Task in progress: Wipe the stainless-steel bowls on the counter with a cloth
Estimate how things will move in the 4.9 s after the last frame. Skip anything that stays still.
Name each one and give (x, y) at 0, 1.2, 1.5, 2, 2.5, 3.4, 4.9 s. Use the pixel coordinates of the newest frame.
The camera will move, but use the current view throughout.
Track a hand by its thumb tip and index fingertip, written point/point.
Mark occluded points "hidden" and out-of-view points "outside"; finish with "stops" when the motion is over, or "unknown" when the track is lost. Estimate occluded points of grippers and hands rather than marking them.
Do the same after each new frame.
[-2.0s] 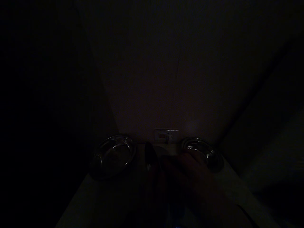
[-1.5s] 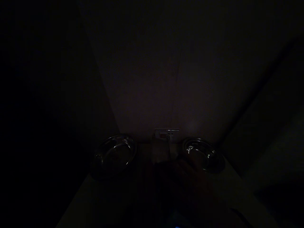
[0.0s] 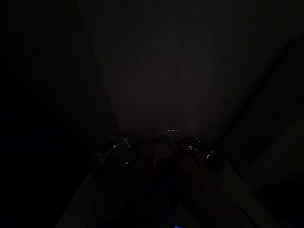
stainless-steel bowl: (163, 160) (162, 159) (162, 161) (160, 159) (158, 158) (157, 159) (162, 160)
dark cloth: (168, 174) (168, 173) (175, 170) (169, 174) (167, 176) (166, 176) (168, 174)
left hand: (154, 163)/(153, 154) (150, 159)/(150, 152) (151, 161)/(150, 153) (148, 156)/(148, 150) (146, 152)/(145, 145) (146, 152)/(144, 144) (155, 163)/(154, 155)
right hand: (173, 170)/(161, 164) (175, 168)/(164, 160) (180, 161)/(167, 152) (172, 167)/(162, 161) (169, 175)/(156, 170) (167, 178)/(154, 170) (174, 170)/(162, 166)

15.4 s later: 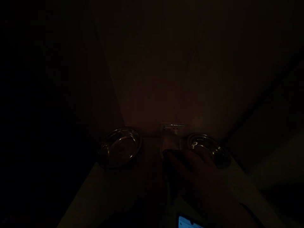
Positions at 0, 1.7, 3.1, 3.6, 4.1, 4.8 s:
left hand: (165, 159)/(163, 149) (161, 153)/(158, 144) stops
right hand: (177, 167)/(167, 152) (182, 161)/(168, 149) (181, 166)/(168, 151) (183, 163)/(170, 152) (184, 167)/(168, 156) (185, 164)/(171, 152)

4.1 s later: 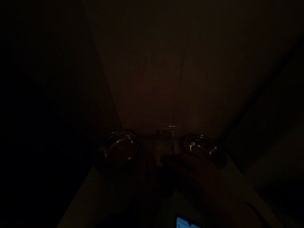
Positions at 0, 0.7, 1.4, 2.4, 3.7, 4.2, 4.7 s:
dark cloth: (168, 174) (172, 172) (172, 172) (171, 174) (169, 175) (176, 172) (172, 173)
right hand: (181, 169)/(165, 158) (182, 165)/(168, 154) (182, 167)/(167, 156) (183, 173)/(164, 162) (173, 176)/(159, 167) (185, 160)/(171, 150) (176, 170)/(163, 158)

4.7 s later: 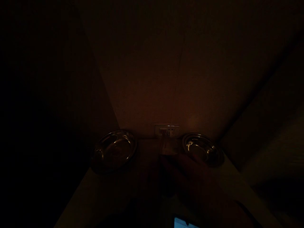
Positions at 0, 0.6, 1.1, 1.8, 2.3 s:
stainless-steel bowl: (167, 158) (178, 165) (173, 161) (162, 167) hidden
dark cloth: (169, 174) (184, 166) (170, 172) (190, 179) (189, 190)
left hand: (160, 163)/(161, 155) (165, 169)/(167, 161) (160, 163)/(162, 156) (146, 162)/(147, 153) unknown
right hand: (173, 170)/(160, 159) (186, 149)/(177, 141) (177, 170)/(163, 159) (182, 153)/(172, 145) (195, 171)/(187, 158)

